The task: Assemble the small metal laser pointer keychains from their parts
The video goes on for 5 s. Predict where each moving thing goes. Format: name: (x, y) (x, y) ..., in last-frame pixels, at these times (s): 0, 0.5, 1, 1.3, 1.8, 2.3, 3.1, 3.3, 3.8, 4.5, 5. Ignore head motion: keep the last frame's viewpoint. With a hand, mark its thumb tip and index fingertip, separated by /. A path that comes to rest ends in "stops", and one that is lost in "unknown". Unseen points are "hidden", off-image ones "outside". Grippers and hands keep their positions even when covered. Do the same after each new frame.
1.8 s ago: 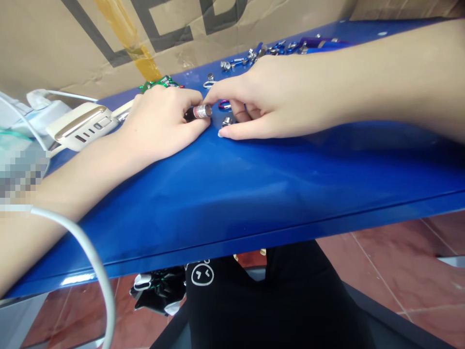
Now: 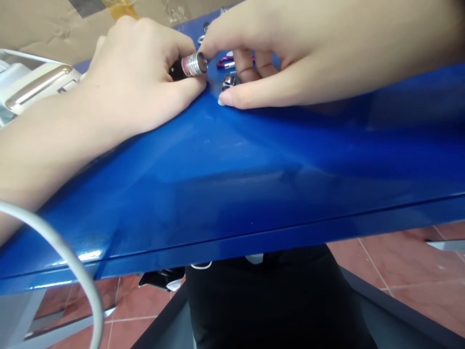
black laser pointer body with silver end: (190, 66) (191, 68) (196, 71) (198, 91) (189, 82) (190, 81) (191, 84) (191, 84) (193, 87) stops
left hand: (195, 72)/(187, 90) (194, 72)/(189, 89) (195, 80)/(189, 92) (196, 84)/(191, 98) (192, 81)/(195, 97) (188, 70)/(188, 99) (190, 69)/(186, 99) (191, 73)/(188, 98) (191, 75)/(196, 92) (194, 79)/(193, 96) (192, 75)/(191, 97)

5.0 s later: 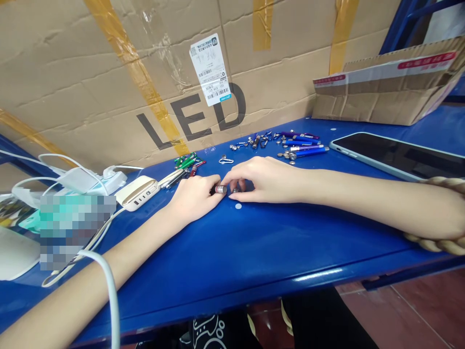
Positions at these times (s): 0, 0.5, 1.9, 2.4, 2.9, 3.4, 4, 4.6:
right hand: (235, 193)/(223, 190) (237, 195)/(223, 189) (239, 198)/(225, 188) (238, 199)/(223, 186) (239, 198)/(226, 186) (238, 200)/(223, 186) (239, 201)/(223, 184) (239, 198)/(233, 189)

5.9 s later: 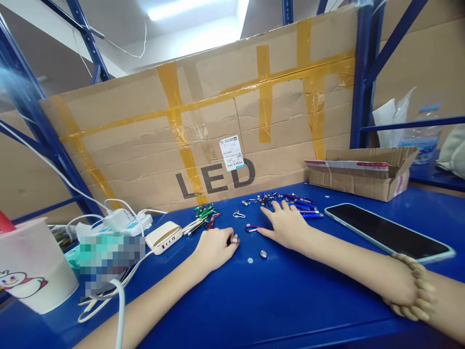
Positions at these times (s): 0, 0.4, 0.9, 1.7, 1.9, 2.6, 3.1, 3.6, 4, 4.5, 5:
purple carabiner clip: (252, 229) (252, 229) (252, 229) (252, 231) (252, 231) (252, 231) (253, 230) (250, 233) (250, 234) (250, 237) (250, 238)
right hand: (257, 227)/(262, 208) (255, 228)/(253, 216) (255, 230)/(249, 226) (255, 232)/(251, 232) (255, 232)/(251, 232) (256, 233)/(252, 233) (256, 235)/(251, 232) (256, 244)/(249, 233) (257, 246)/(248, 233) (261, 254)/(249, 236) (263, 257)/(250, 237)

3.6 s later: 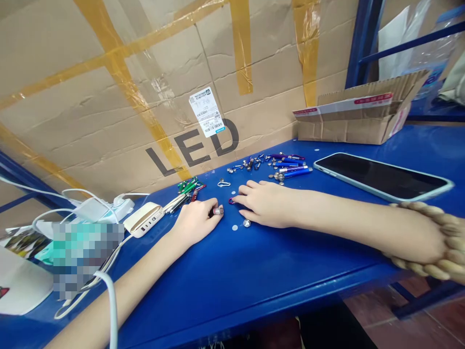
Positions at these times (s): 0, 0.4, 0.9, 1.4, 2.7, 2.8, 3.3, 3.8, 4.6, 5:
purple carabiner clip: (234, 201) (234, 202) (234, 205) (235, 206) (238, 212) (236, 211) (231, 212) (231, 211) (231, 211) (232, 215)
silver metal end cap: (246, 223) (246, 223) (246, 223) (246, 223) (240, 233) stops
right hand: (240, 211)/(233, 201) (240, 213)/(232, 201) (245, 220)/(233, 204) (248, 222)/(233, 206) (245, 227)/(237, 222) (251, 225)/(237, 217) (230, 216)/(235, 213) (235, 212)/(230, 215) (233, 213)/(230, 207) (235, 214)/(232, 211)

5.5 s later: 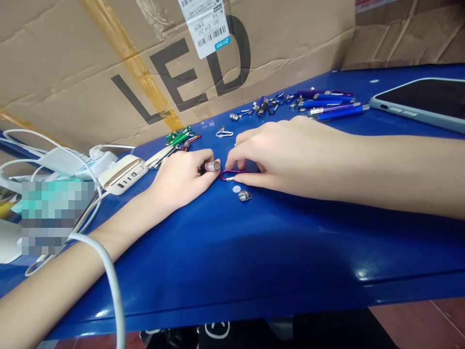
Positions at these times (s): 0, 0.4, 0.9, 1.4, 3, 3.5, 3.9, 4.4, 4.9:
purple carabiner clip: (232, 175) (233, 176) (233, 176) (233, 176) (233, 176) (233, 176) (233, 176) (235, 168) (230, 162)
left hand: (213, 166)/(209, 175) (212, 165)/(207, 175) (213, 166)/(208, 175) (213, 166)/(210, 173) (214, 160)/(207, 165) unknown

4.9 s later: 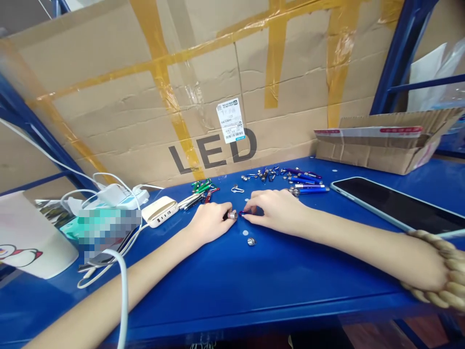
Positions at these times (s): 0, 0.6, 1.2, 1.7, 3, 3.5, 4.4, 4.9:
right hand: (246, 214)/(247, 214) (252, 213)/(250, 215) (251, 213)/(250, 214) (252, 216)/(252, 217) (252, 223)/(250, 215) (252, 226)/(256, 219) unknown

